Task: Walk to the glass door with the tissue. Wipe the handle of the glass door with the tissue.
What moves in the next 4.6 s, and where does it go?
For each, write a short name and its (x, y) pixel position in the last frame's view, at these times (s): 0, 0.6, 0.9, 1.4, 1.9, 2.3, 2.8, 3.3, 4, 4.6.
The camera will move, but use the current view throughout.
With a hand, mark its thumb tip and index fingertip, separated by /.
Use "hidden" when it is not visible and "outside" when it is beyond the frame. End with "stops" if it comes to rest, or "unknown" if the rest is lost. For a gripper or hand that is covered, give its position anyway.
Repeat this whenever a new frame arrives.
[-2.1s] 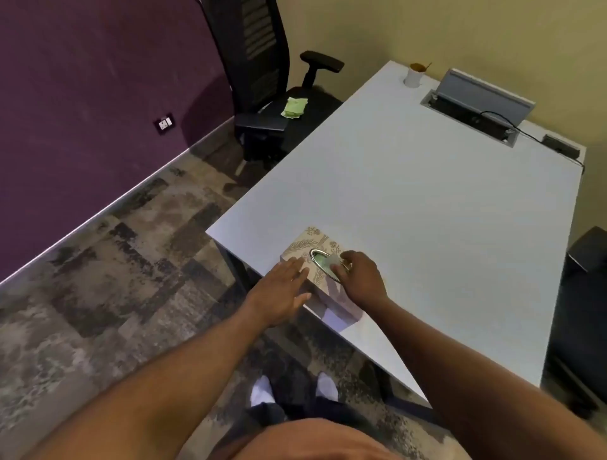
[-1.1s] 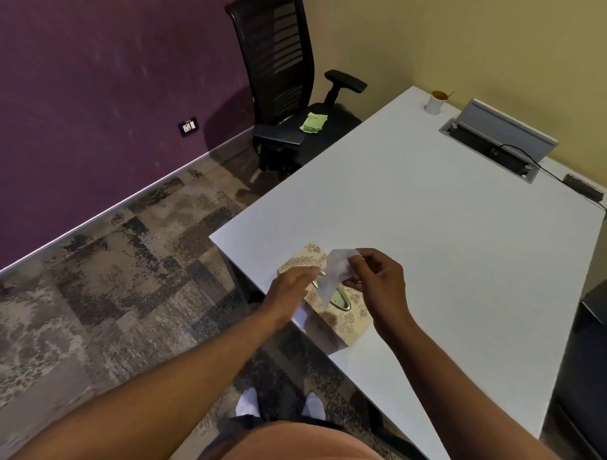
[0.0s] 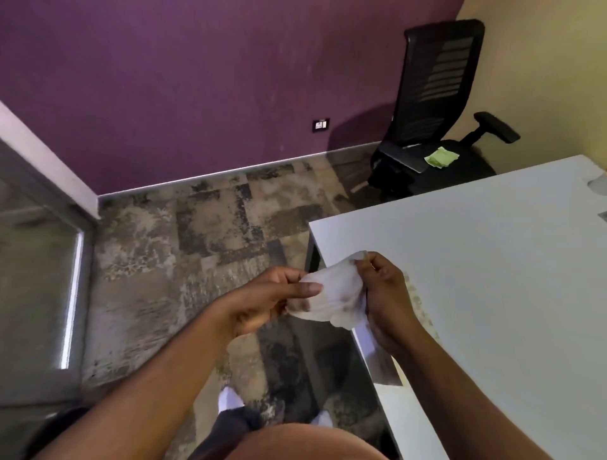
white paper tissue: (333, 293) (148, 234) (95, 224) (14, 201) outside outside outside outside outside outside
left hand: (314, 281)/(320, 283) (105, 223)/(130, 221) (63, 239)/(84, 234) outside outside outside outside outside outside unknown
right hand: (350, 258)/(342, 265) (160, 190)/(149, 206) (105, 172)/(108, 194) (3, 163)/(15, 172) outside outside outside outside outside outside

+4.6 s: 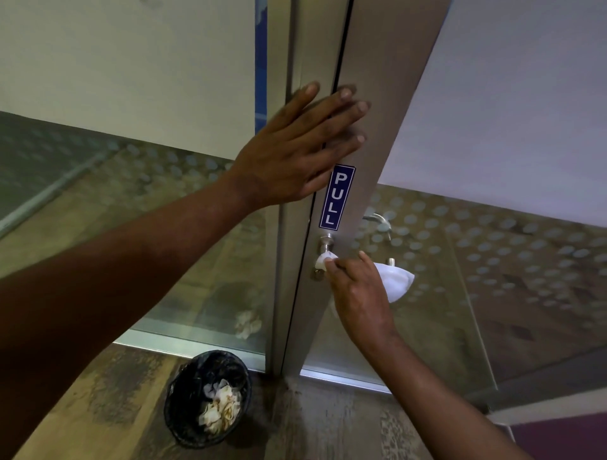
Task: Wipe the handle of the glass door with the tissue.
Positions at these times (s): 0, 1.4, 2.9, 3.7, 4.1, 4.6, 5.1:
white paper tissue: (379, 278) (385, 272) (348, 270) (371, 272) (379, 276) (381, 277) (398, 294)
left hand: (334, 151)/(354, 117) (336, 150)/(353, 115) (340, 172)/(364, 129) (342, 175)/(363, 132) (341, 175)/(362, 131) (341, 174)/(362, 128) (341, 227)/(345, 203)
right hand: (344, 281)/(336, 263) (337, 269)/(330, 274) (361, 281)/(354, 266) (380, 287)/(374, 272) (393, 271)/(381, 260) (391, 267)/(380, 263) (414, 278)/(413, 268)

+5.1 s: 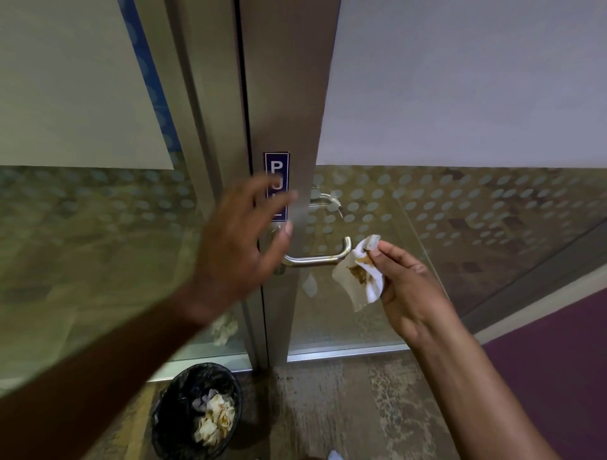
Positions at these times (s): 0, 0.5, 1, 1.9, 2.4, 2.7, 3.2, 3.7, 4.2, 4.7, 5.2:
white paper tissue: (360, 272) (356, 281) (343, 292) (334, 250) (347, 242) (347, 248) (289, 270) (288, 266) (286, 264) (339, 259) (344, 241)
left hand: (288, 220)/(287, 193) (339, 290)/(347, 282) (340, 292)/(352, 283) (235, 83)/(234, 60) (244, 96)/(238, 49) (245, 101)/(237, 51) (247, 105)/(234, 46) (248, 104)/(237, 42) (250, 104)/(237, 41) (248, 98)/(242, 36) (248, 101)/(244, 35)
right hand: (372, 253)/(370, 243) (387, 257)/(386, 249) (361, 285)/(360, 269) (327, 286)/(318, 259) (359, 269)/(350, 243) (355, 256)/(351, 237) (292, 281)/(285, 267) (289, 275)/(288, 260) (290, 280)/(286, 264) (342, 273)/(337, 251) (362, 241)/(342, 234)

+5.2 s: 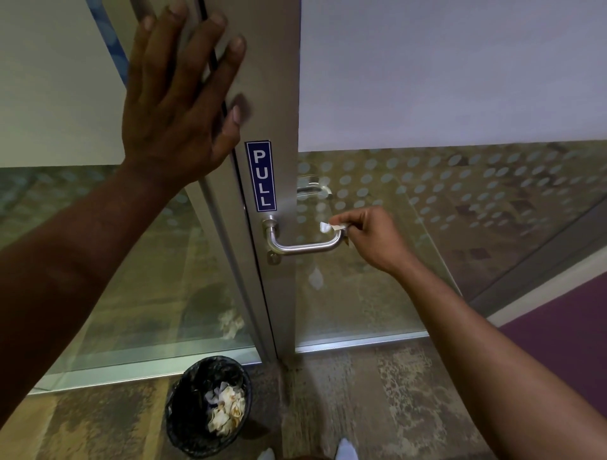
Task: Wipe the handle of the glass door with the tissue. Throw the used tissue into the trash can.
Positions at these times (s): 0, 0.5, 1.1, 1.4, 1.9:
white paper tissue: (334, 228) (323, 272) (297, 306) (265, 337) (187, 380)
left hand: (225, 92)/(213, 27) (309, 249)/(315, 232) (298, 308)/(292, 310) (265, 338)/(272, 329) (175, 408)/(152, 399)
right hand: (352, 227)/(332, 221) (352, 273)/(329, 268) (320, 307)/(309, 296) (282, 346)/(285, 303) (180, 375)/(169, 373)

